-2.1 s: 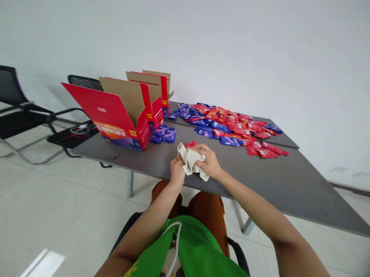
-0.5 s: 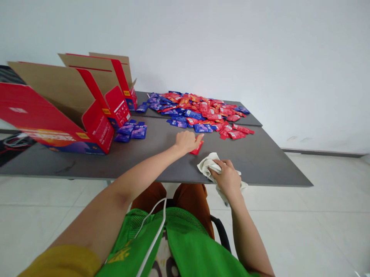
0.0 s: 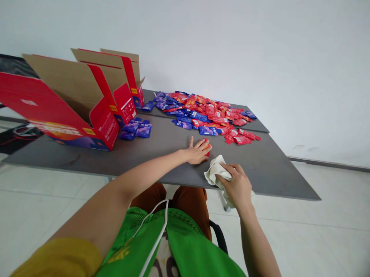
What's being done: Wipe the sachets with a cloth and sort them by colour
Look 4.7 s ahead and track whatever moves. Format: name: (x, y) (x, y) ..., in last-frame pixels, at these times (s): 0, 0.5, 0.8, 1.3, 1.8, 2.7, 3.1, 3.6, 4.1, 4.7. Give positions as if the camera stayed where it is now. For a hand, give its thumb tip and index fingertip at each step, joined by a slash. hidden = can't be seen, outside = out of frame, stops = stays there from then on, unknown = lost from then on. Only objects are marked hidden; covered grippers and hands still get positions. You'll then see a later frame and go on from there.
white cloth: (217, 170) (234, 168) (233, 166) (241, 169) (234, 164) (241, 162) (195, 151) (198, 148) (193, 137) (169, 149)
red sachet: (207, 148) (231, 152) (236, 154) (243, 156) stops
red sachet: (230, 138) (230, 138) (230, 138) (227, 139) (224, 141) (222, 145) (206, 144) (183, 160) (181, 150) (184, 135)
red sachet: (242, 140) (242, 140) (242, 140) (242, 140) (232, 142) (222, 141) stops
left hand: (208, 158)/(212, 147) (231, 151)/(234, 147) (224, 162)/(232, 158) (234, 146)/(240, 139) (221, 147)/(218, 136) (223, 141)/(226, 142) (199, 157)/(201, 154) (180, 158)/(186, 156) (173, 153)/(176, 150) (181, 148)/(181, 157)
right hand: (220, 173)/(221, 165) (238, 174)/(238, 164) (237, 172)/(238, 162) (246, 176)/(246, 163) (237, 168)/(238, 158) (245, 164)/(246, 156) (198, 155)/(197, 146) (196, 146)/(199, 142) (195, 136)/(198, 134) (173, 153)/(174, 140)

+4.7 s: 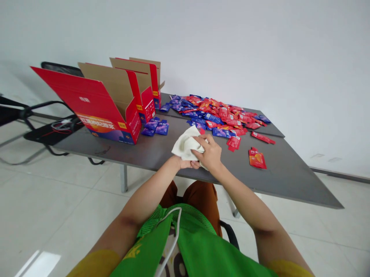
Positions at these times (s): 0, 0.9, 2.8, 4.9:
white cloth: (188, 145) (189, 149) (194, 145) (197, 145)
red sachet: (201, 132) (186, 134) hidden (254, 153)
left hand: (198, 145)/(199, 152) (184, 133)/(194, 138) unknown
right hand: (192, 148)/(192, 137) (189, 155)/(186, 147) (202, 152)/(199, 140) (203, 147)/(201, 147)

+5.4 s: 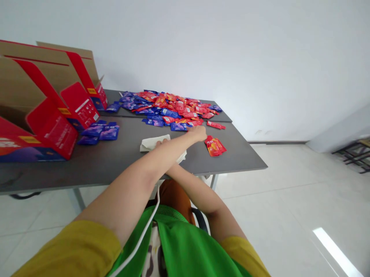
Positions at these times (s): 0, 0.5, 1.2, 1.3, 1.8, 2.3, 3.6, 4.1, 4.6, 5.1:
white cloth: (161, 147) (169, 150) (185, 138) (186, 136) (150, 141) (158, 137) (156, 146) (148, 143) (149, 159) (146, 153)
red sachet: (194, 129) (173, 137) (163, 141) (158, 144) (147, 155) (152, 154) (148, 155) (149, 157) (144, 143) hidden
left hand: (204, 139)/(203, 136) (180, 136)/(176, 135) (160, 143)/(161, 133) (158, 147)/(159, 136) (152, 153)/(157, 148) (157, 153)/(153, 147) (149, 155)/(154, 159) (137, 137)/(152, 135) (140, 137)/(152, 139) unknown

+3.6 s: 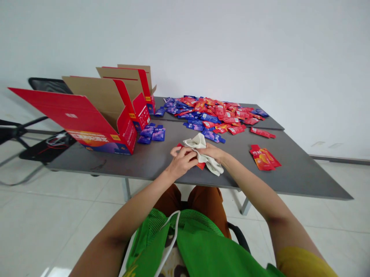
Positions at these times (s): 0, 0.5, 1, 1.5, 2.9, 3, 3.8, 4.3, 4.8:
white cloth: (202, 151) (193, 147) (193, 163) (191, 157) (192, 157) (196, 147) (227, 169) (188, 154) (217, 170)
red sachet: (194, 159) (194, 161) (190, 146) hidden (193, 142) (190, 159) (224, 128) (263, 156) (266, 158)
left hand: (196, 159)/(198, 164) (185, 141)/(197, 140) (185, 141)/(196, 143) unknown
right hand: (194, 153)/(190, 148) (192, 144)/(195, 135) (202, 160)/(192, 157) (196, 152)/(189, 146) (199, 154)/(189, 146) (202, 145)/(196, 137) (208, 158)/(206, 156) (190, 159)/(186, 158) (197, 158)/(195, 155)

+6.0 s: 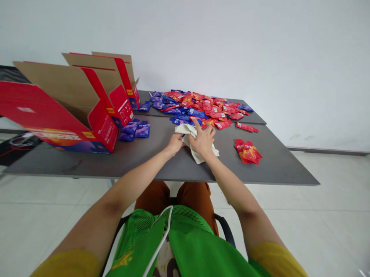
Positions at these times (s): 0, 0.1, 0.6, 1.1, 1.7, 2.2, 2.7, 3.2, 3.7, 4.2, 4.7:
white cloth: (191, 140) (191, 138) (200, 143) (189, 152) (186, 155) (201, 139) (190, 156) (203, 145) (188, 156) (207, 140) (190, 148)
blue sachet: (183, 136) (183, 138) (187, 147) (176, 159) (181, 153) (184, 149) (185, 141) (182, 148) (184, 142) (183, 147) (184, 136)
left hand: (189, 139)/(191, 134) (190, 140)/(192, 136) (185, 155)/(186, 155) (185, 167)/(184, 156) (187, 169)/(179, 157) (182, 170)/(178, 157) (182, 172)/(180, 158) (179, 171)/(178, 157) (178, 171)/(178, 162) (187, 159)/(180, 148) (177, 148)/(176, 146)
right hand: (190, 134)/(198, 119) (189, 134)/(197, 119) (191, 129)/(197, 129) (187, 146)/(184, 141) (181, 147)/(177, 144) (196, 133)/(196, 130) (185, 153)/(181, 148) (193, 136)/(189, 133) (184, 158)/(174, 155) (197, 134)/(195, 130) (190, 147)/(185, 140)

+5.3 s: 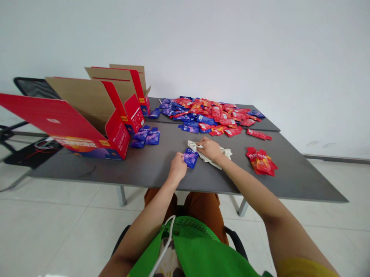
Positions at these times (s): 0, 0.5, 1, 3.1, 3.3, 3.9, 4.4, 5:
white cloth: (207, 155) (201, 158) (206, 159) (218, 156) (216, 156) (217, 150) (213, 151) (204, 162)
blue sachet: (190, 158) (190, 163) (189, 161) (149, 131) stops
blue sachet: (188, 129) (188, 129) (188, 129) (188, 129) (188, 129) (189, 134) (191, 158) (192, 158)
left hand: (184, 159)/(187, 157) (186, 158)/(189, 155) (184, 159)/(188, 154) (169, 130)/(170, 131) (177, 131)/(175, 131) (184, 138)/(193, 134) (185, 151)/(190, 147) (195, 178)/(196, 171)
right hand: (198, 147)/(195, 144) (195, 152)/(190, 148) (194, 149)/(190, 145) (206, 146)/(203, 142) (206, 146)/(203, 142) (213, 137)/(213, 133) (206, 142)/(206, 138) (193, 160)/(187, 157)

